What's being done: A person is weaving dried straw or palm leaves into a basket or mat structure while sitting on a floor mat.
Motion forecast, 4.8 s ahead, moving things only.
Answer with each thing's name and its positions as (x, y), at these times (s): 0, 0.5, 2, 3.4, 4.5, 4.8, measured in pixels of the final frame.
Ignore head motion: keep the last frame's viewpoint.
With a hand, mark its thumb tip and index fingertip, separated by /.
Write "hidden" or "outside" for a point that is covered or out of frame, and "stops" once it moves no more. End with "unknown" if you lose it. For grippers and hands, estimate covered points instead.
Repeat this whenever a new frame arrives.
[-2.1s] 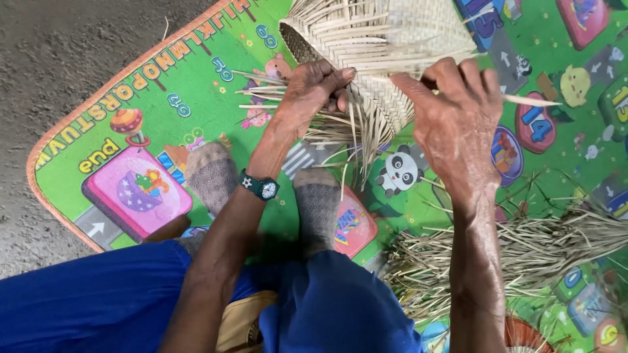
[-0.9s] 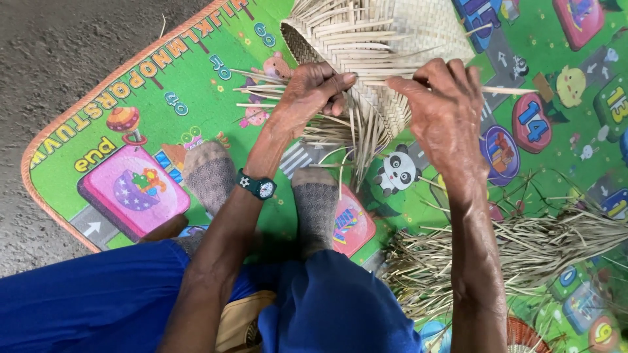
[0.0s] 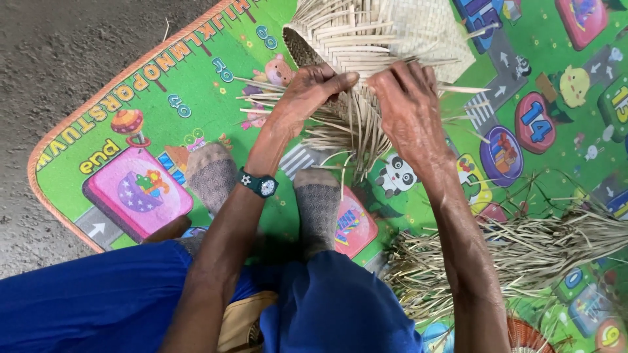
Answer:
thin pointed weaving stick: (449, 88) (443, 78) (455, 69) (443, 67) (435, 68) (387, 67)
left hand: (355, 80)/(344, 94) (346, 86)/(330, 51) (333, 85)/(333, 85) (339, 88)/(342, 86) (347, 82)/(346, 81) (322, 78)/(320, 72)
right hand: (377, 87)/(375, 85) (368, 66)/(370, 64) (363, 79)/(370, 65) (351, 82)/(352, 82) (358, 78)/(361, 77) (385, 75)/(385, 57)

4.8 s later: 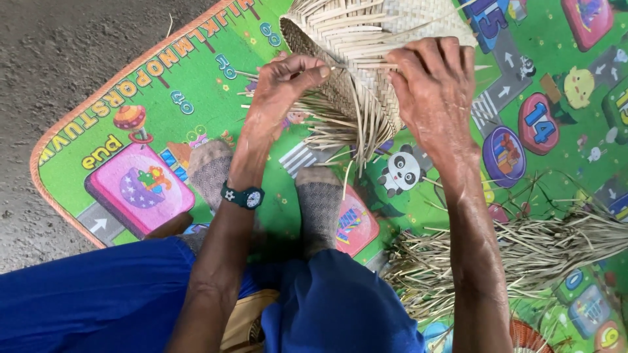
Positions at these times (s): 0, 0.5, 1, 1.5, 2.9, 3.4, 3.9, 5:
partly woven straw basket: (373, 41) (376, 45) (377, 49) (377, 50) (378, 53) stops
thin pointed weaving stick: (392, 66) (448, 79) (457, 84) (464, 86) (474, 89) (478, 89) (475, 90) (479, 102)
left hand: (326, 77)/(325, 71) (327, 83)/(327, 77) (340, 89)/(338, 88) (339, 90)/(337, 93) (342, 80)/(338, 91) (343, 87)/(339, 89) (349, 93)/(345, 93) (341, 89)/(339, 91)
right hand: (390, 73)/(391, 55) (379, 82)/(382, 73) (368, 81)/(388, 84) (364, 79)/(395, 81) (368, 83)/(405, 83) (371, 81)/(409, 84) (371, 84)/(407, 84) (372, 84)/(418, 89)

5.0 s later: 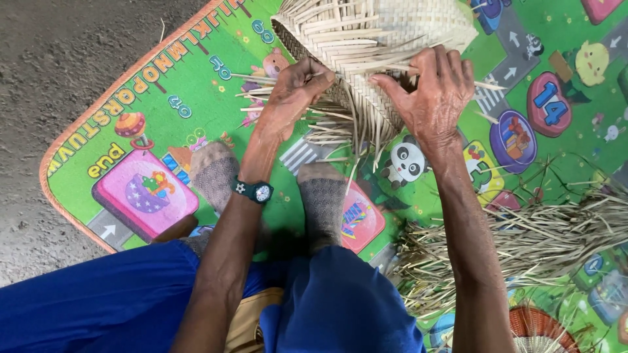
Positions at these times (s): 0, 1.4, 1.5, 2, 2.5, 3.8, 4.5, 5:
thin pointed weaving stick: (479, 84) (487, 90) (486, 89) (474, 80) (466, 73) (466, 80) (445, 69) (444, 64)
left hand: (333, 79)/(332, 81) (339, 73)/(337, 74) (338, 73)/(336, 75) (338, 76)/(331, 77) (334, 74)/(333, 73) (336, 77)/(327, 78) (322, 75)/(317, 74) (324, 64)/(323, 72)
right hand: (365, 72)/(413, 74) (395, 71)/(392, 59) (395, 69)/(391, 58) (384, 70)/(381, 63) (377, 66)/(376, 65) (369, 77)/(396, 76) (364, 70)/(374, 74) (366, 74)/(367, 73)

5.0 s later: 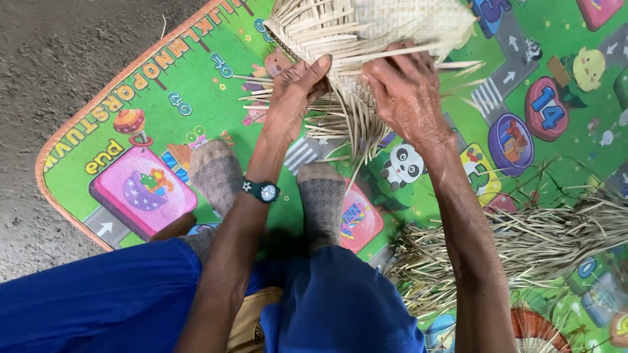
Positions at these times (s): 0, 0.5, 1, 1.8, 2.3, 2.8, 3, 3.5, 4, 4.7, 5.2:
thin pointed weaving stick: (446, 66) (441, 80) (458, 61) (420, 61) stops
left hand: (325, 65)/(325, 73) (306, 59)/(318, 53) (299, 68)/(310, 76) (311, 91)/(316, 79) (326, 99)/(328, 76) (344, 89)/(350, 81) (340, 87)/(347, 82) (345, 92)/(346, 91) (348, 92)/(347, 90) (346, 89)/(346, 82) (332, 80)/(336, 78)
right hand: (367, 76)/(368, 75) (368, 74)/(368, 73) (364, 56)/(370, 42) (333, 112)/(314, 107) (331, 102)/(331, 91) (341, 96)/(342, 98) (369, 89)/(382, 49) (356, 102)/(355, 83) (357, 87)/(360, 86) (357, 86)/(355, 88) (401, 63)/(390, 66)

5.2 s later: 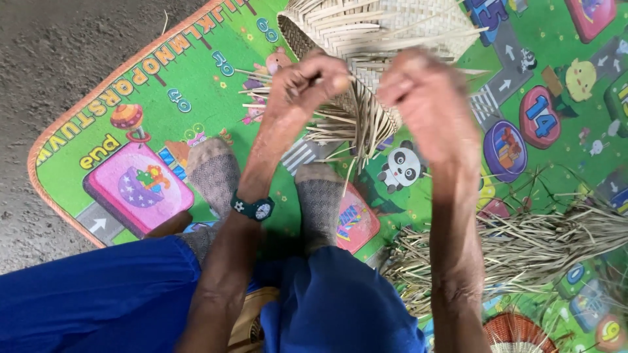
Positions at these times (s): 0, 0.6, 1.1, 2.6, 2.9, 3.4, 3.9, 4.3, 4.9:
partly woven straw basket: (373, 42) (376, 42) (376, 42) (379, 48) stops
left hand: (344, 83)/(348, 81) (324, 77)/(325, 74) (323, 78)/(325, 82) (319, 89)/(316, 93) (323, 89)/(320, 93) (324, 89)/(321, 95) (322, 88)/(320, 92) (332, 88)/(328, 91) (344, 88)/(340, 87)
right hand: (416, 69)/(405, 72) (393, 67)/(389, 60) (370, 73)/(390, 76) (355, 81)/(396, 78) (356, 79)/(397, 78) (355, 79)/(396, 77) (355, 82)/(396, 80) (357, 80)/(399, 77) (361, 82)/(405, 78)

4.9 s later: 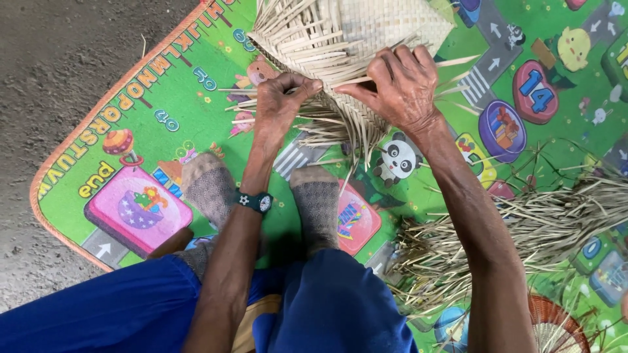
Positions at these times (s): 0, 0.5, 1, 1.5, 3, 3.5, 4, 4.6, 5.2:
partly woven straw basket: (348, 47) (351, 47) (351, 50) (355, 52) (351, 48) (346, 44) (356, 57) (354, 52) (346, 50)
thin pointed weaving stick: (444, 63) (451, 64) (477, 76) (467, 72) (503, 112) (483, 79) (467, 80) (424, 114) (418, 113)
left hand: (319, 88)/(315, 87) (316, 73)/(316, 88) (320, 88)/(315, 88) (319, 96)/(319, 95) (318, 82)/(318, 82) (307, 53)/(311, 69) (319, 50)/(319, 65) (271, 44)/(296, 42) (299, 70)/(299, 61)
right hand: (334, 79)/(375, 71) (338, 79)/(381, 69) (361, 66)/(410, 46) (365, 63)/(401, 46) (439, 74)/(443, 69) (390, 64)/(377, 60) (379, 73)/(367, 70) (354, 83)/(340, 70) (343, 92)/(331, 72)

